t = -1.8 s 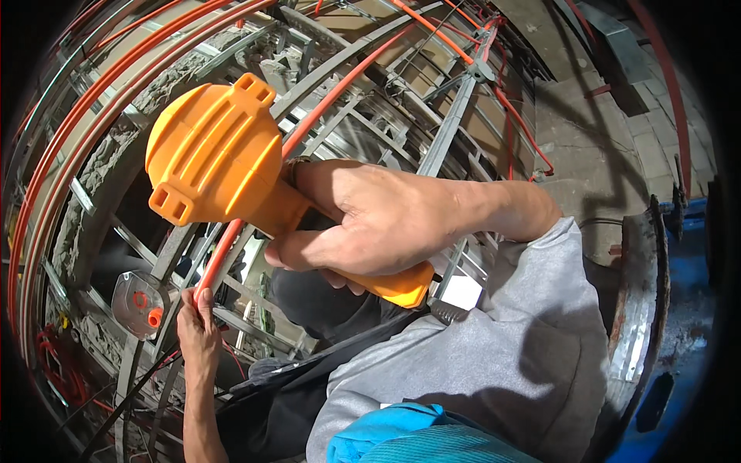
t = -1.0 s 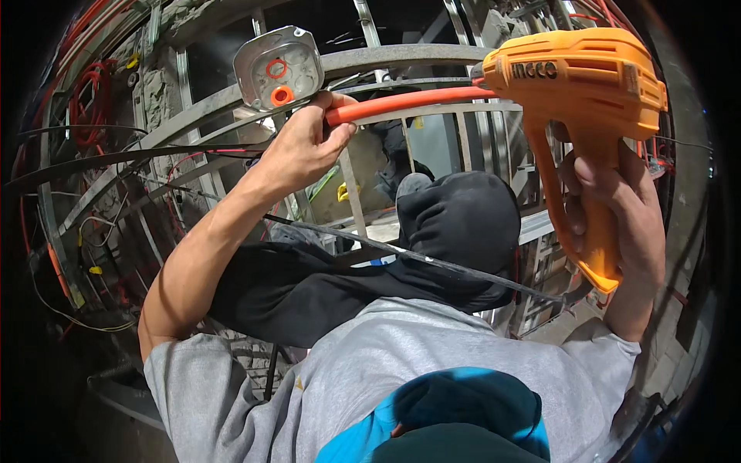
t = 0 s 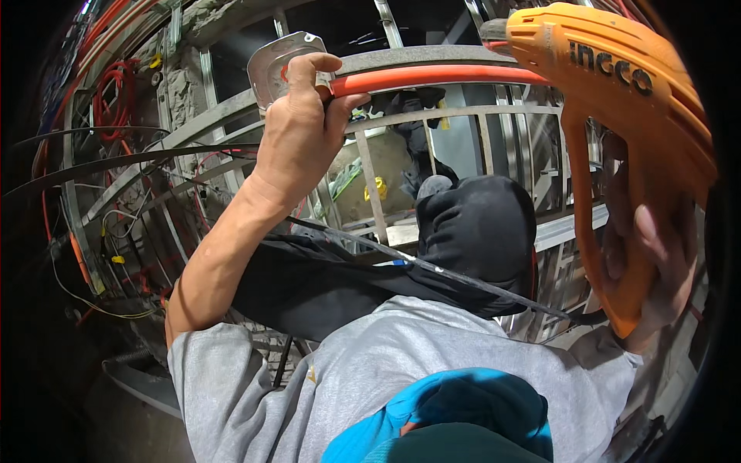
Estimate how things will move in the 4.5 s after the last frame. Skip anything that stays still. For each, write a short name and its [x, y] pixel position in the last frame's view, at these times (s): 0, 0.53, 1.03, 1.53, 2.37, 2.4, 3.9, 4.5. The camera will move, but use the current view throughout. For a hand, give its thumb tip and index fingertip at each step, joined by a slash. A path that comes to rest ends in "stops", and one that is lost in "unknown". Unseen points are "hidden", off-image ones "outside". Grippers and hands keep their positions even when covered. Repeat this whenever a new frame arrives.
yellow-orange heat gun: [619, 110] [576, 140] [659, 178] [592, 188] [632, 190] [633, 190] [620, 15] [637, 71]
orange PVC conduit pipe: [446, 74] [384, 75] [466, 80] [409, 76] [515, 63] [515, 63] [476, 64] [476, 63]
left hand: [350, 100]/[331, 66] [345, 90]/[323, 68] [352, 107]/[344, 86] [339, 94]/[338, 73] [335, 80]/[334, 62] [334, 79]/[333, 61] [340, 92]/[326, 84] [342, 83]/[336, 69]
right hand: [639, 195]/[626, 150] [591, 263]/[576, 153] [635, 267]/[634, 210] [580, 270]/[599, 200] [623, 212]/[611, 195] [623, 212]/[611, 195] [104, 120]/[166, 82] [641, 111]/[636, 140]

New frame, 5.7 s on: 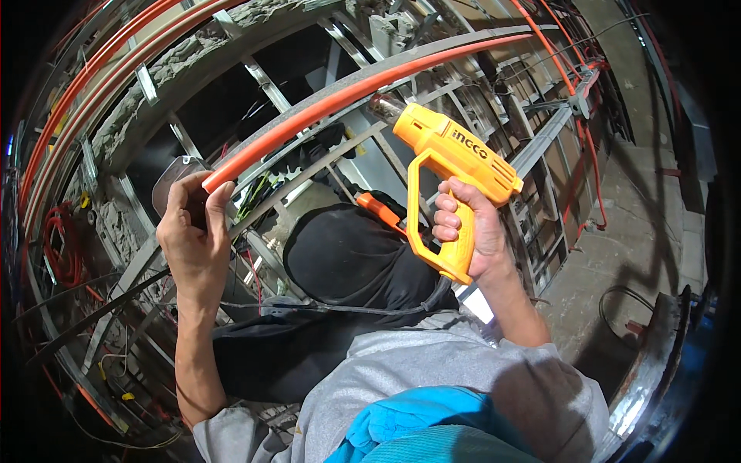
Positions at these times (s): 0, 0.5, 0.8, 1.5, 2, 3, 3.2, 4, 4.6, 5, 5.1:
yellow-orange heat gun: [457, 162] [434, 192] [424, 197] [478, 160] [525, 74] [230, 66] [205, 88] [284, 61] [327, 45] [289, 56] [277, 59]
orange PVC conduit pipe: [347, 95] [331, 106] [326, 107] [334, 108] [344, 103] [341, 112] [343, 112] [356, 117] [357, 114] [351, 116] [348, 118]
left hand: [224, 186]/[213, 177] [229, 183]/[216, 173] [228, 184]/[217, 174] [230, 188]/[220, 179] [231, 190]/[225, 182] [243, 194]/[232, 184] [242, 195]/[231, 188] [247, 200]/[237, 193] stops
right hand: [456, 181]/[450, 191] [435, 219]/[430, 227] [425, 234]/[412, 234] [469, 196]/[456, 189] [513, 106]/[502, 115] outside outside/[351, 0] [351, 8]/[351, 16] [363, 12]/[352, 24] [345, 16]/[333, 32] [339, 18]/[328, 33]

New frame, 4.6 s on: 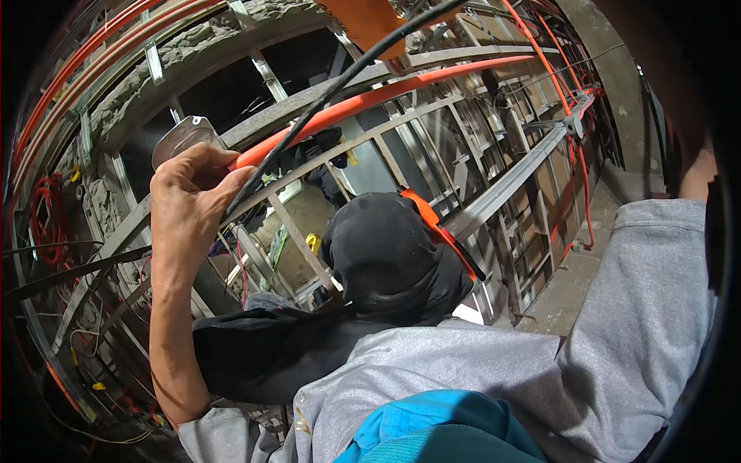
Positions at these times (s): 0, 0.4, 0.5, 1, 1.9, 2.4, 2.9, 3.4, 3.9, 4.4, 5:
yellow-orange heat gun: [368, 17] [330, 22] [317, 23] [320, 12] [324, 25] [353, 19] [360, 18] [366, 11] outside outside [277, 9]
orange PVC conduit pipe: [376, 96] [370, 96] [368, 98] [358, 101] [360, 98] [367, 96] [347, 107] [358, 101] [375, 96] [370, 102] [359, 108]
right hand: outside/[390, 6] outside/[371, 11] outside/[366, 11] outside/[340, 14] outside/[338, 24] outside/[334, 10] outside [380, 16]/outside outside outside [235, 1]/outside

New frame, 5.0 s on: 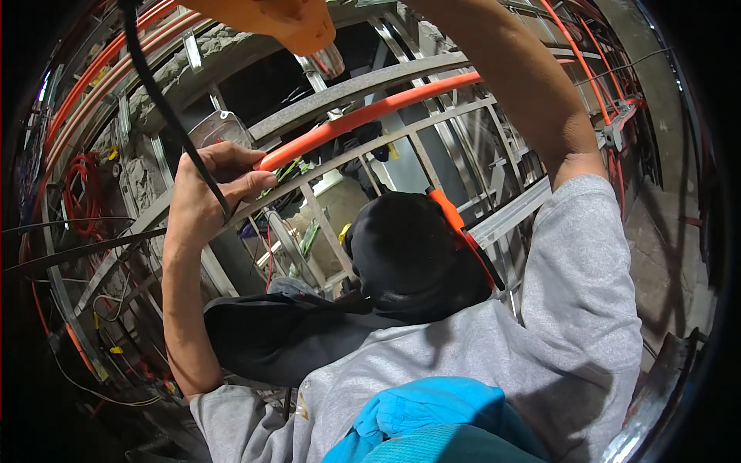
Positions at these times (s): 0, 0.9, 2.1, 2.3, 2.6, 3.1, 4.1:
yellow-orange heat gun: [284, 17] [277, 58] [397, 31] [410, 31] [435, 29] [411, 33] [328, 46]
orange PVC conduit pipe: [382, 106] [372, 110] [396, 99] [395, 99] [395, 99] [395, 100] [371, 108]
right hand: [243, 13]/outside [222, 44]/[201, 18] outside outside outside outside [273, 22]/[279, 2]

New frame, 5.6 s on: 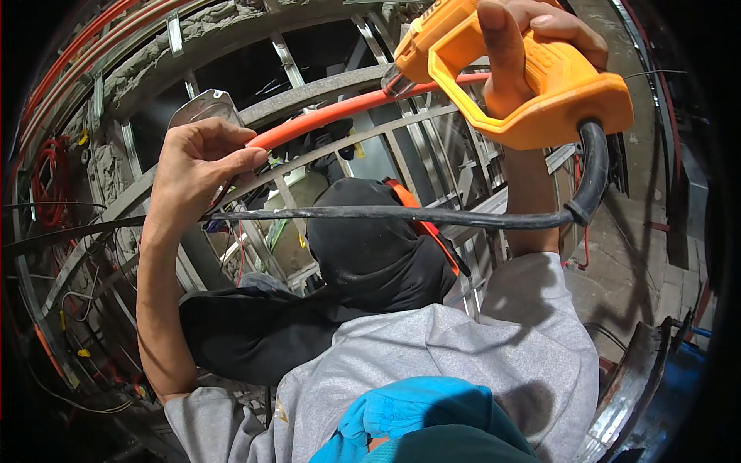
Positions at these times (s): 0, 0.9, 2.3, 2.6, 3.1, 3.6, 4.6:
yellow-orange heat gun: [492, 64] [527, 72] [509, 84] [486, 78] [427, 49] [406, 33] [389, 21]
orange PVC conduit pipe: [370, 100] [371, 98] [364, 100] [338, 111] [301, 126] [391, 97] [382, 96]
left hand: [262, 153]/[257, 140] [256, 154]/[250, 142] [260, 153]/[253, 142] [261, 154]/[256, 142] [261, 159]/[255, 145] [265, 155]/[258, 142] [257, 161]/[244, 149]
right hand: [484, 20]/[545, 20] [514, 77]/[559, 84] [517, 86]/[573, 103] [509, 88]/[570, 107] [425, 8]/[531, 0] unknown

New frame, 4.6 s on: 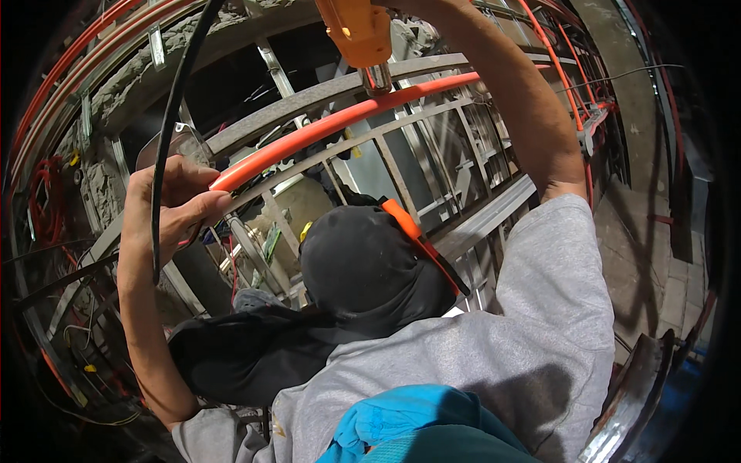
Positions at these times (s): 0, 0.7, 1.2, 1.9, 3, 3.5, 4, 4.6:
yellow-orange heat gun: [357, 25] [419, 29] [375, 31] [304, 44] [319, 31] [474, 11] outside outside
orange PVC conduit pipe: [359, 111] [357, 112] [356, 112] [350, 116] [376, 109] [365, 121] [354, 115] [347, 117]
left hand: [227, 196]/[215, 182] [225, 197]/[214, 181] [226, 197]/[211, 186] [229, 194]/[222, 182] [227, 195]/[219, 183] [247, 197]/[236, 178] [238, 197]/[230, 178] [238, 197]/[228, 181]

